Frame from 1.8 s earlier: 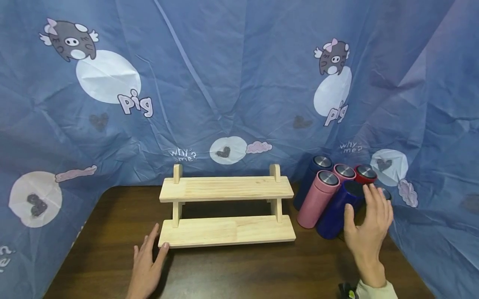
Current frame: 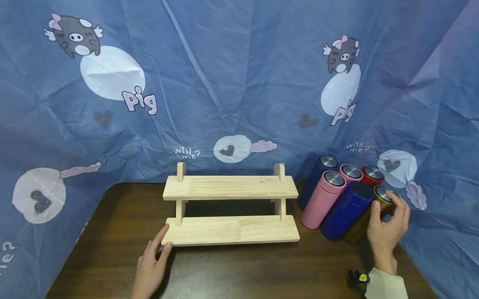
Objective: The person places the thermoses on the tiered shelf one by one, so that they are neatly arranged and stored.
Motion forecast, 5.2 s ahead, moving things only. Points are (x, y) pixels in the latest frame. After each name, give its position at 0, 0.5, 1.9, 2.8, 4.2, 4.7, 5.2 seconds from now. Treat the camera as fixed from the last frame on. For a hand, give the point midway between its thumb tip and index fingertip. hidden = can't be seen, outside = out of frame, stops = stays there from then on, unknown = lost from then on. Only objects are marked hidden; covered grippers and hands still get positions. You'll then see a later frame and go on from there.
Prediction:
gold thermos: (367, 216) (366, 217) (359, 218) (312, 219) (254, 183) (235, 177) (216, 166)
right hand: (373, 193) (376, 193) (373, 190) (322, 190) (259, 156) (236, 149) (216, 138)

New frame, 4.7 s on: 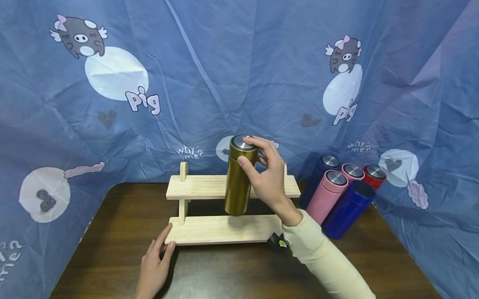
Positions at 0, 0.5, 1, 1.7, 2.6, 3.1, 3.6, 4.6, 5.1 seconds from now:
gold thermos: (239, 176) (221, 166) (209, 159) (200, 155) stops
right hand: (240, 148) (219, 138) (205, 134) (197, 130) (191, 131) (196, 128) (207, 134) (240, 165) (258, 181)

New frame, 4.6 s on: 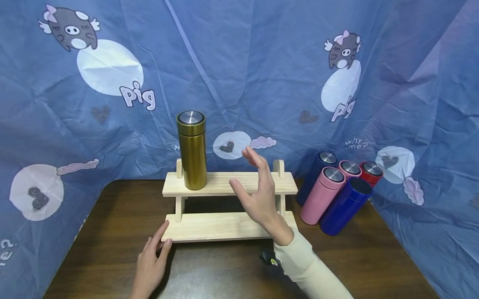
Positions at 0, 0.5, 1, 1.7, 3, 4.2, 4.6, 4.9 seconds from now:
right hand: (238, 162) (256, 178) (270, 193) (299, 204) (351, 191) stops

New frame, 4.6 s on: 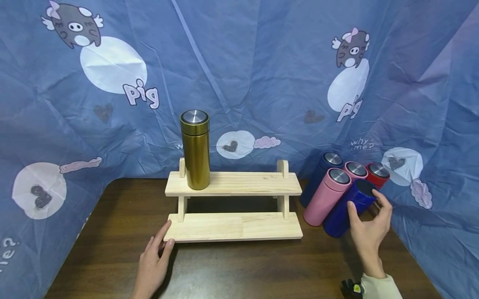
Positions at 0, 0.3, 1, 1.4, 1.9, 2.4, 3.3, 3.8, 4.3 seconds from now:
glossy blue thermos with black top: (350, 208) (350, 208) (353, 212) (350, 211) (336, 205) (321, 203) (284, 186) (271, 174) (261, 166)
right hand: (354, 194) (353, 195) (359, 196) (357, 195) (345, 190) (328, 186) (290, 167) (276, 154) (263, 145)

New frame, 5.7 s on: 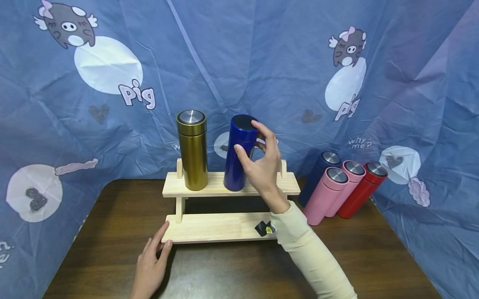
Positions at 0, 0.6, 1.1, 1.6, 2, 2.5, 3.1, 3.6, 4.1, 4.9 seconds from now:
right hand: (242, 135) (239, 132) (239, 133) (244, 132) (250, 136) (258, 146) (272, 160) (282, 171) (293, 179) (319, 187)

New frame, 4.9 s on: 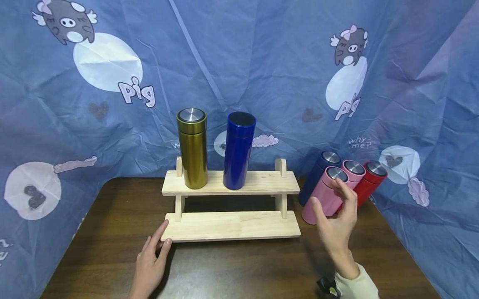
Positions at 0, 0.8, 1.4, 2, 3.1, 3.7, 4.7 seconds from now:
pink thermos: (323, 195) (323, 195) (323, 195) (322, 195) (323, 196) (327, 191) (322, 176)
right hand: (319, 187) (332, 185) (328, 182) (325, 183) (325, 183) (331, 178) (327, 163)

